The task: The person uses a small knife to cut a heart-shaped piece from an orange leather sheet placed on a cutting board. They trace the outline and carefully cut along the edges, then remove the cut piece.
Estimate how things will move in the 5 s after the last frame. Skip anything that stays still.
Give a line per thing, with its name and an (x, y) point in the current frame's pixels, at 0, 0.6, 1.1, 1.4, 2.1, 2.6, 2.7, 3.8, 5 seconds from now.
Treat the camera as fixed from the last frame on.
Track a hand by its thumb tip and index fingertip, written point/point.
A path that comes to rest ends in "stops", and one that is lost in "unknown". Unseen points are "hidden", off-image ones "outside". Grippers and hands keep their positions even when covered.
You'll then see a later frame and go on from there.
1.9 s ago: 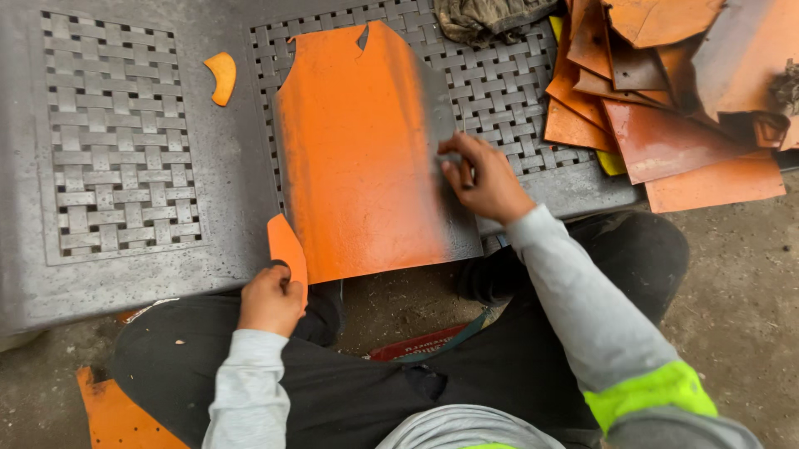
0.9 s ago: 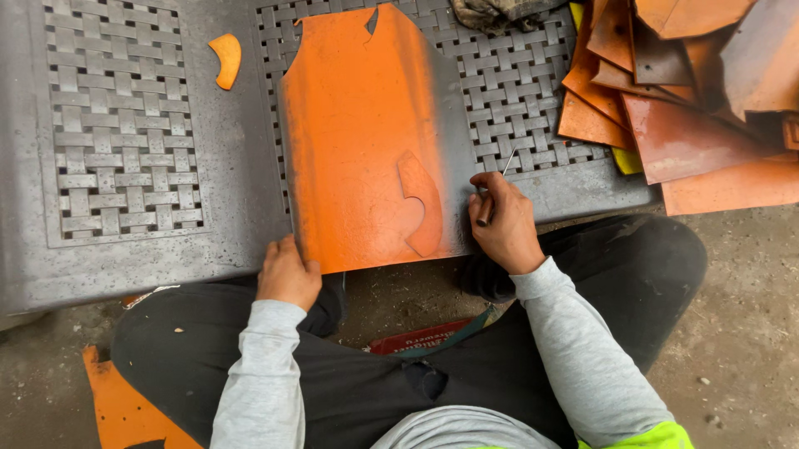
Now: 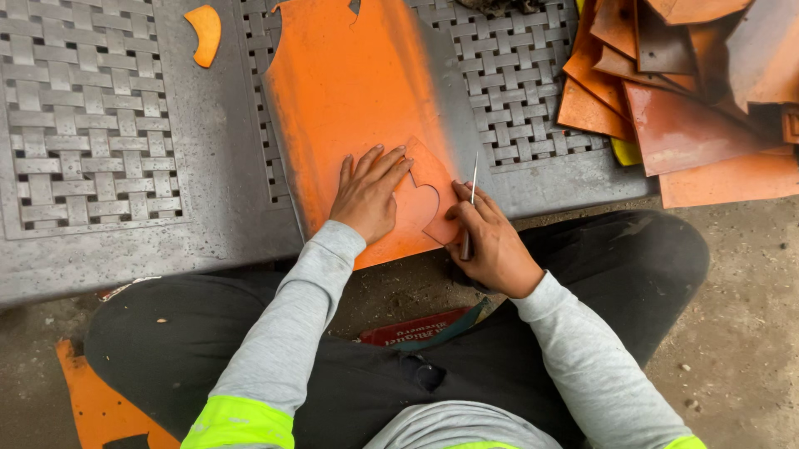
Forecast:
left hand: (384, 198)/(407, 162) (385, 194)/(408, 159) (384, 192)/(409, 159) (383, 193)/(409, 159) (382, 189)/(404, 149) (379, 188)/(404, 160) (379, 189)/(404, 161) (373, 179)/(390, 148) (382, 192)/(407, 165)

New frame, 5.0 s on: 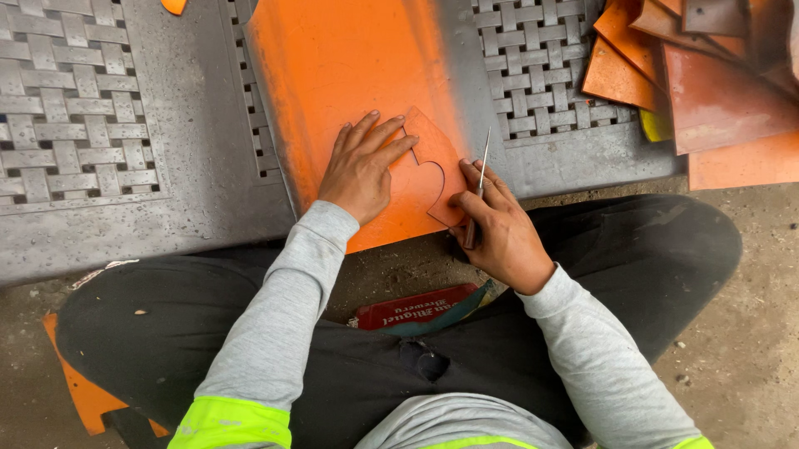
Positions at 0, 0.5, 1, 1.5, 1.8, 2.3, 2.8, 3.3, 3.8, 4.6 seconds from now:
thin pointed tool with a brown handle: (478, 195) (478, 192) (523, 108) (470, 94) (461, 85) (469, 107) (505, 167) (491, 260) (468, 287) (468, 271)
left hand: (383, 167)/(412, 137) (444, 226)/(429, 141) (445, 225)/(427, 142) (446, 220)/(429, 144) (447, 219)/(432, 144) (449, 221)/(434, 147) (451, 225)/(435, 155) (452, 226)/(436, 155) (448, 226)/(442, 149) (443, 220)/(443, 142)
right hand: (455, 228)/(454, 203) (455, 227)/(455, 196) (510, 99)/(509, 99) (455, 83)/(455, 91) (443, 74)/(450, 88) (454, 102)/(462, 110) (485, 158)/(493, 167) (477, 244)/(485, 254) (452, 279)/(454, 274) (446, 258)/(449, 250)

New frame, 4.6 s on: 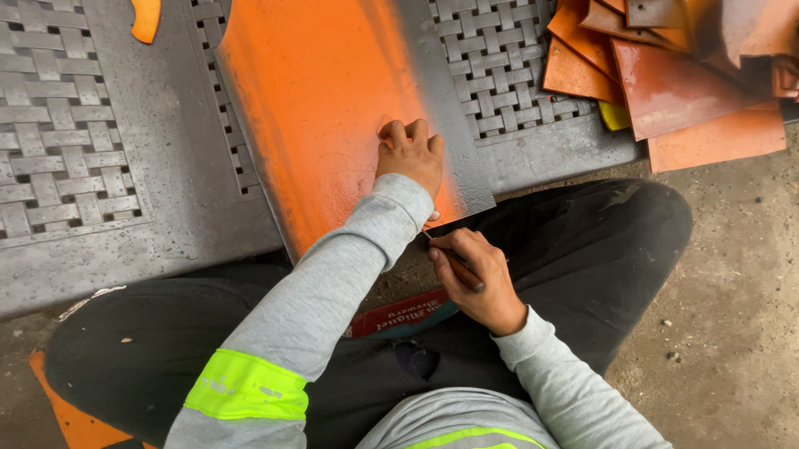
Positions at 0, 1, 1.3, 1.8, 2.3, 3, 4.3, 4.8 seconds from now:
thin pointed tool with a brown handle: (454, 263) (454, 261) (447, 261) (554, 183) (366, 99) (361, 116) (523, 22) (453, 158)
left hand: (427, 220)/(420, 145) (428, 219)/(422, 143) (429, 216)/(422, 145) (431, 172)/(412, 142) (467, 181)/(433, 153) (469, 184)/(436, 157) (443, 160)/(422, 144) (438, 221)/(402, 138)
right hand: (432, 253)/(434, 245) (430, 252)/(431, 242) (427, 250)/(430, 244) (532, 184)/(533, 173) (362, 116)/(373, 113) (360, 134)/(368, 127) (501, 22)/(498, 38) (443, 163)/(442, 155)

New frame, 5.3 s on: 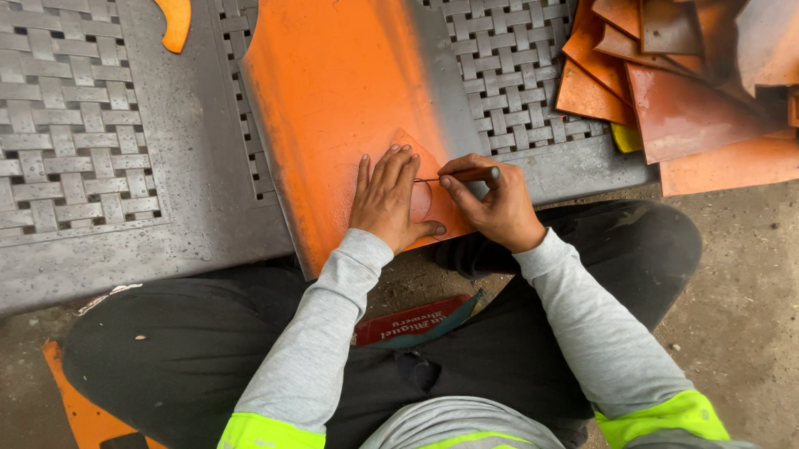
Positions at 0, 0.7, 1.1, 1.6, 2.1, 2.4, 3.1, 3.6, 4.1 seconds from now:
large orange sheet with a gray edge: (363, 117) (363, 117) (363, 117) (363, 117) (363, 117) (363, 117) (363, 117) (346, 116) (344, 123)
curved orange template with a round notch: (433, 182) (433, 182) (433, 182) (433, 182) (433, 182) (433, 182) (416, 177) (324, 182) (322, 177)
thin pointed tool with a brown handle: (458, 176) (433, 198) (448, 178) (445, 172) (436, 155) (476, 182) (499, 183) (487, 198) (521, 187)
left hand: (442, 236)/(413, 156) (435, 233)/(408, 156) (441, 236)/(409, 153) (442, 236)/(411, 155) (444, 237)/(412, 158) (442, 235)/(410, 158) (418, 238)/(402, 213) (345, 242)/(317, 206) (268, 187)/(271, 171)
right hand: (446, 182)/(445, 172) (426, 202)/(431, 197) (435, 177)/(443, 183) (434, 174)/(442, 182) (426, 169)/(435, 166) (463, 188)/(461, 176) (489, 186)/(480, 174) (473, 206)/(464, 195) (502, 190)/(500, 185)

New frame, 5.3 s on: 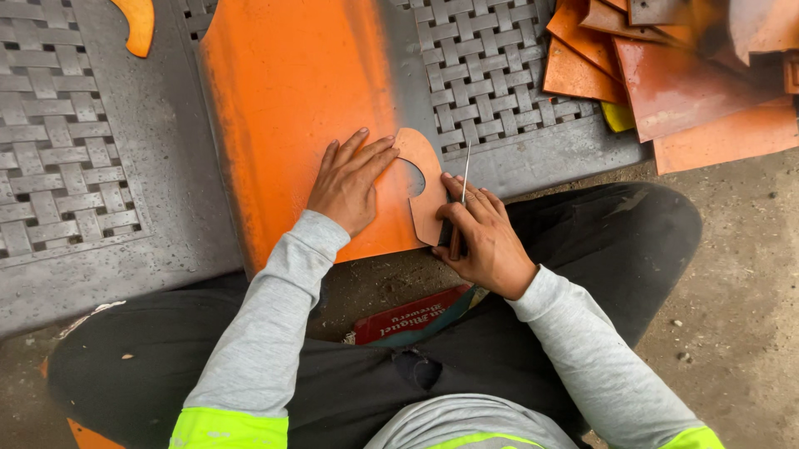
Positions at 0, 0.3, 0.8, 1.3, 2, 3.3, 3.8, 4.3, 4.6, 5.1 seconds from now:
thin pointed tool with a brown handle: (458, 205) (459, 208) (460, 210) (461, 209) (461, 209) (462, 207) (460, 207) (461, 205) (488, 145) (449, 83)
left hand: (364, 185)/(392, 151) (362, 182)/(390, 151) (362, 183)/(391, 151) (360, 177)/(390, 149) (361, 172)/(391, 150) (359, 176)/(390, 149) (424, 215)/(395, 148) (427, 235)/(412, 150) (431, 234)/(412, 153) (430, 233)/(416, 159)
right hand: (438, 254)/(440, 218) (438, 255)/(438, 219) (436, 252)/(438, 217) (437, 251)/(440, 220) (437, 251)/(438, 216) (438, 251)/(438, 216) (438, 250)/(438, 217) (439, 252)/(437, 214) (485, 158)/(479, 136) (429, 82)/(430, 88)

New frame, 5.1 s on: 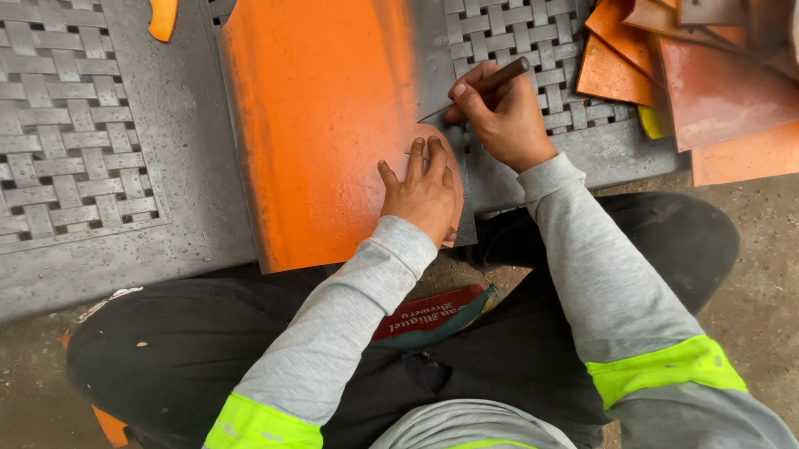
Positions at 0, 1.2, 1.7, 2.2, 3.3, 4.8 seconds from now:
large orange sheet with a gray edge: (338, 110) (338, 110) (338, 110) (338, 110) (351, 120) (347, 109)
curved orange template with a round notch: (453, 181) (453, 181) (453, 181) (453, 181) (436, 150) (434, 161)
thin pointed tool with a brown handle: (477, 89) (478, 80) (491, 107) (513, 167) (577, 185) (416, 94)
left hand: (448, 237)/(437, 163) (451, 236)/(440, 164) (448, 238)/(445, 160) (450, 243)/(444, 166) (461, 176)/(450, 150) (470, 199)/(460, 150)
right hand: (457, 87)/(458, 93) (460, 80)/(461, 89) (468, 105)/(474, 116) (498, 155)/(494, 173) (542, 180)/(532, 177) (402, 107)/(423, 111)

